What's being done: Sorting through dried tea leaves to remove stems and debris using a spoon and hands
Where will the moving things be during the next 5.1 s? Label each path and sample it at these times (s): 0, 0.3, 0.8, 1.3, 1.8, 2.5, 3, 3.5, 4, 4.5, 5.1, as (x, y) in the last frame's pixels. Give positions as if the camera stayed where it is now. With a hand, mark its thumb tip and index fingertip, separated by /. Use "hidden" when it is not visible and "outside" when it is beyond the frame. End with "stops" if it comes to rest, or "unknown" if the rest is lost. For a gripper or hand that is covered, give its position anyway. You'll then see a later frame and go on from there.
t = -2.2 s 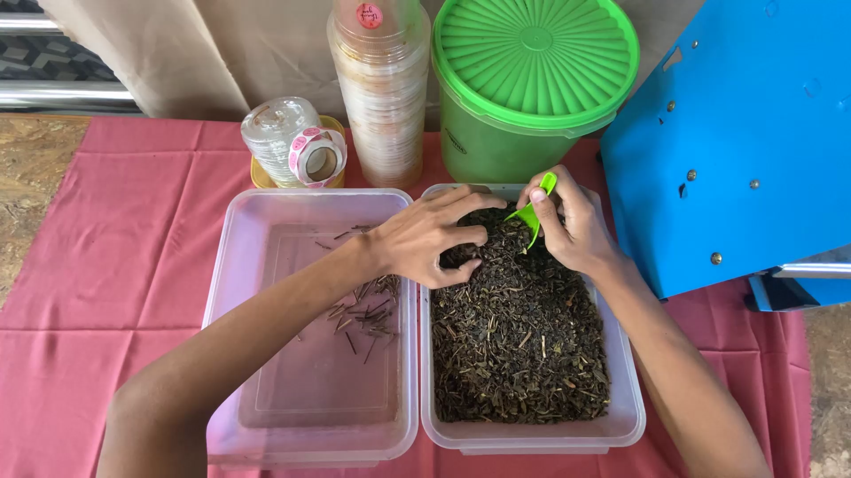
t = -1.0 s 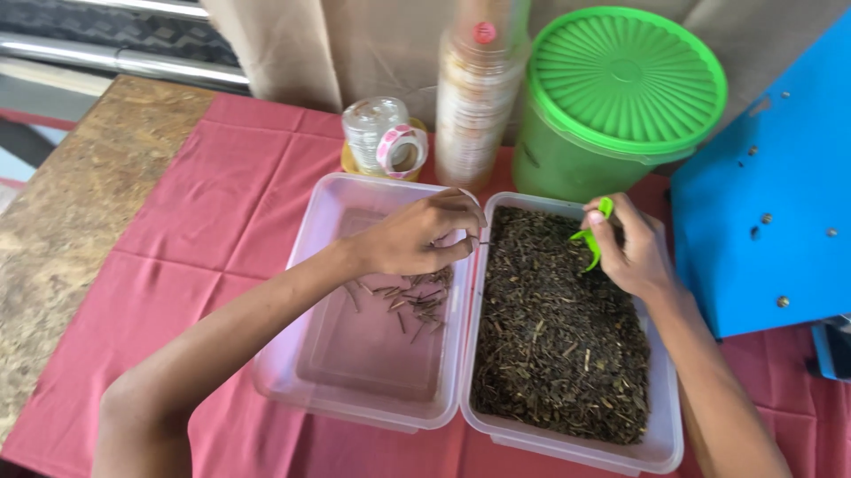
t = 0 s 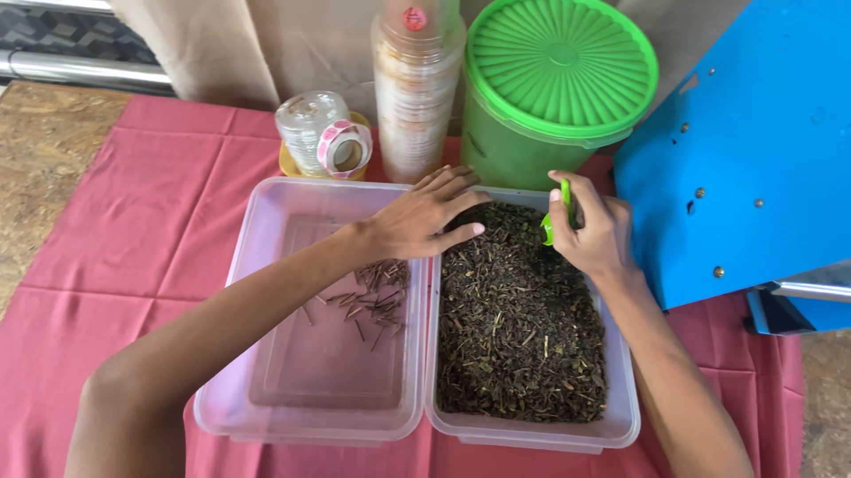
green plastic spoon: (558, 212) (551, 203) (537, 195) stops
left hand: (481, 231)/(486, 200) (486, 224)/(497, 193) (489, 214)/(495, 188) (489, 215)/(496, 199) (493, 237)/(517, 228) (497, 235)/(508, 228) (495, 233)/(501, 228) (492, 232)/(494, 228) stops
right hand: (556, 191)/(547, 176) (546, 192)/(539, 185) (538, 205)/(532, 193) (531, 206)/(524, 206) (530, 206)/(524, 210) (529, 207)/(520, 204) (528, 207)/(520, 208) (530, 205)/(523, 208) stops

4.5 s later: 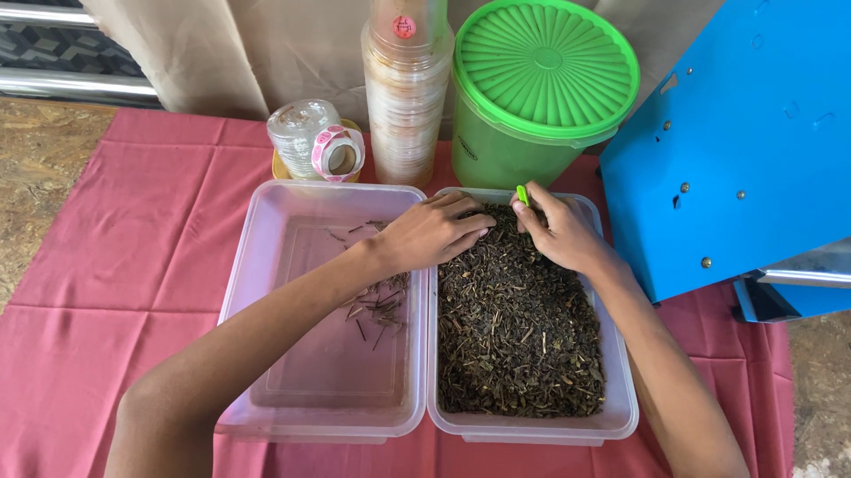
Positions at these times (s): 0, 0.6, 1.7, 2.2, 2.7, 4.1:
green plastic spoon: (523, 197) (525, 197) (523, 198) (539, 196) (539, 213) (537, 214)
left hand: (482, 230)/(483, 227) (480, 230)/(485, 227) (482, 229)/(482, 229) (483, 229)/(487, 225) (481, 231)/(492, 225) (413, 240)/(430, 246)
right hand: (522, 204)/(520, 209) (520, 204)/(518, 211) (519, 204)/(517, 209) (530, 198)/(523, 199) (543, 194)/(537, 187) (543, 193)/(533, 188)

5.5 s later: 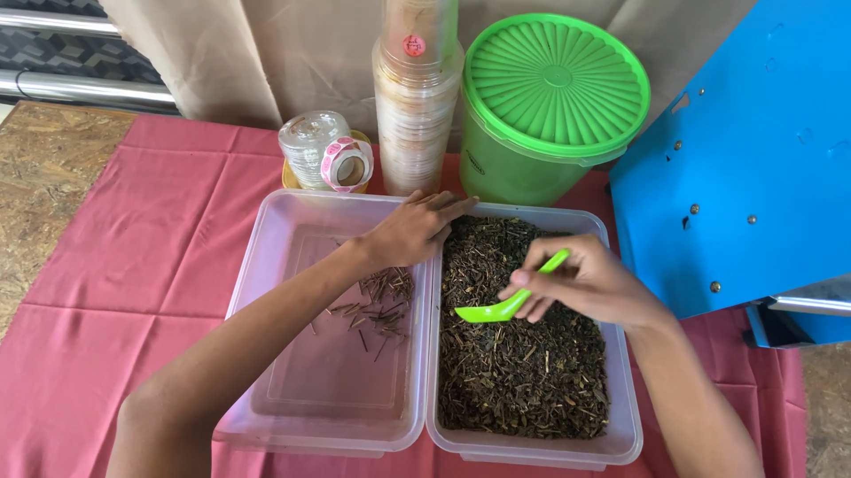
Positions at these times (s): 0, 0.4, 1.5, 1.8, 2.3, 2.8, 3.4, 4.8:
green plastic spoon: (512, 300) (481, 334) (496, 350) (528, 339) (497, 294) (501, 277) (490, 245) (495, 284)
right hand: (510, 290)/(515, 297) (509, 335)/(496, 304) (499, 360)/(541, 358) (524, 342)/(570, 359) (512, 303)/(520, 314) (515, 279)/(529, 292) (508, 252)/(507, 257) (519, 293)/(511, 290)

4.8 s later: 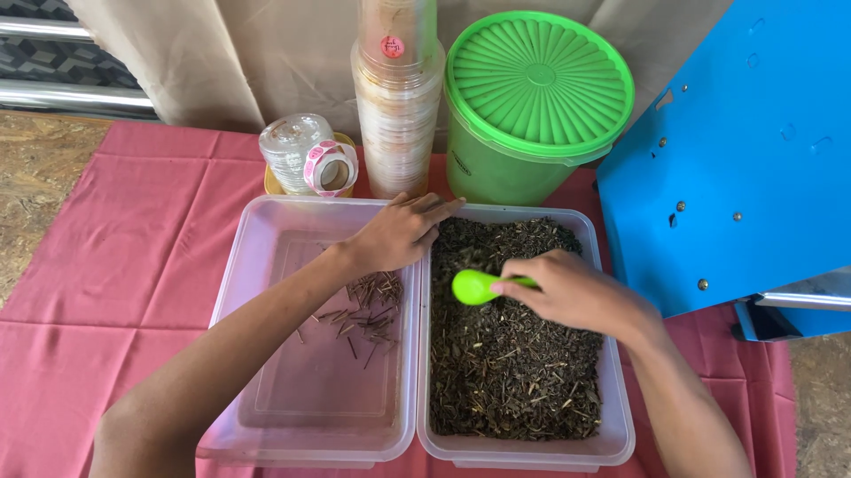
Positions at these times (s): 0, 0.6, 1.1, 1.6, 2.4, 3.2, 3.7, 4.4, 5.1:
green plastic spoon: (484, 285) (490, 397) (463, 340) (466, 250) (486, 225) (565, 220) (564, 216) (542, 238) (572, 340)
right hand: (509, 294)/(500, 291) (508, 399)/(503, 394) (475, 337)/(472, 328) (482, 259)/(474, 251) (526, 244)/(501, 224) (578, 214)/(575, 209) (563, 222)/(560, 225) (543, 233)/(546, 247) (548, 288)/(577, 310)

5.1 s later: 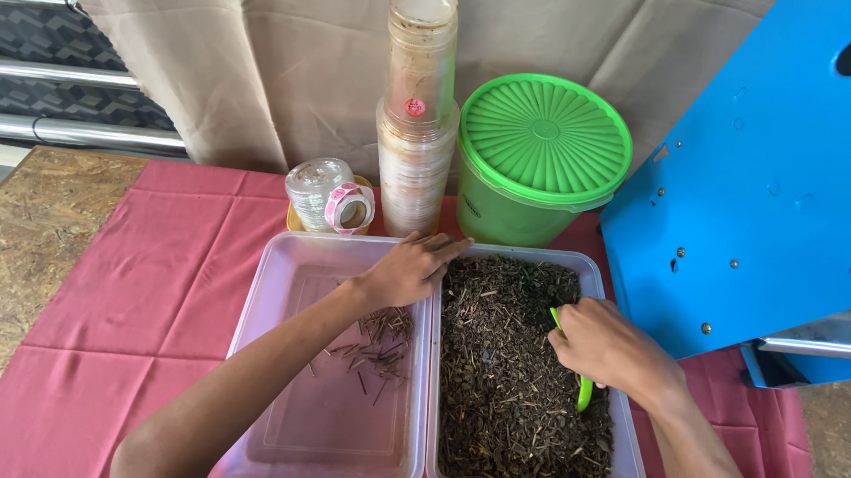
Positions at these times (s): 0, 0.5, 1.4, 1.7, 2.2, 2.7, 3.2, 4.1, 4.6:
green plastic spoon: (582, 382) (558, 316) (578, 302) (565, 354) (561, 313) (547, 294) (575, 291) (561, 319) (559, 296)
right hand: (558, 329)/(587, 352) (559, 294)/(566, 319) (590, 276)/(603, 296) (561, 318)/(568, 344) (566, 285)/(571, 314) (560, 270)/(560, 298) (600, 287)/(589, 289) (575, 301)/(568, 310) (585, 286)/(572, 288)

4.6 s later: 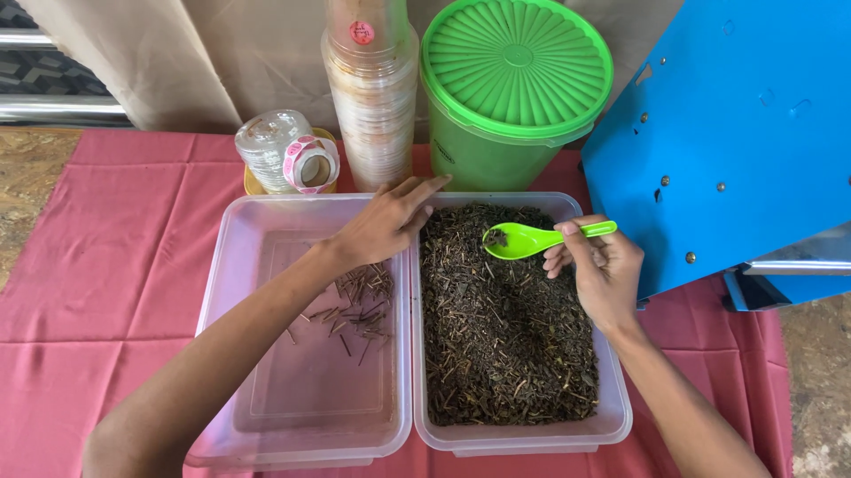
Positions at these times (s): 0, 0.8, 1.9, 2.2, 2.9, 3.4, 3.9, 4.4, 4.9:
green plastic spoon: (540, 239) (537, 241) (533, 240) (530, 228) (557, 227) (542, 243) (547, 226) (528, 251) (538, 238)
left hand: (429, 210)/(454, 177) (473, 256)/(488, 257) (376, 217)/(396, 217) (413, 235)/(425, 236) (433, 260)/(436, 255) (445, 246)/(453, 240) (446, 244)/(452, 238) (445, 242)/(451, 236) (443, 252)/(449, 247)
right hand: (566, 226)/(553, 229) (560, 228)/(547, 229) (556, 233)/(548, 232) (550, 249)/(542, 238) (566, 222)/(567, 230) (554, 241)/(542, 247) (552, 235)/(546, 234) (541, 261)/(523, 256) (545, 238)/(547, 241)

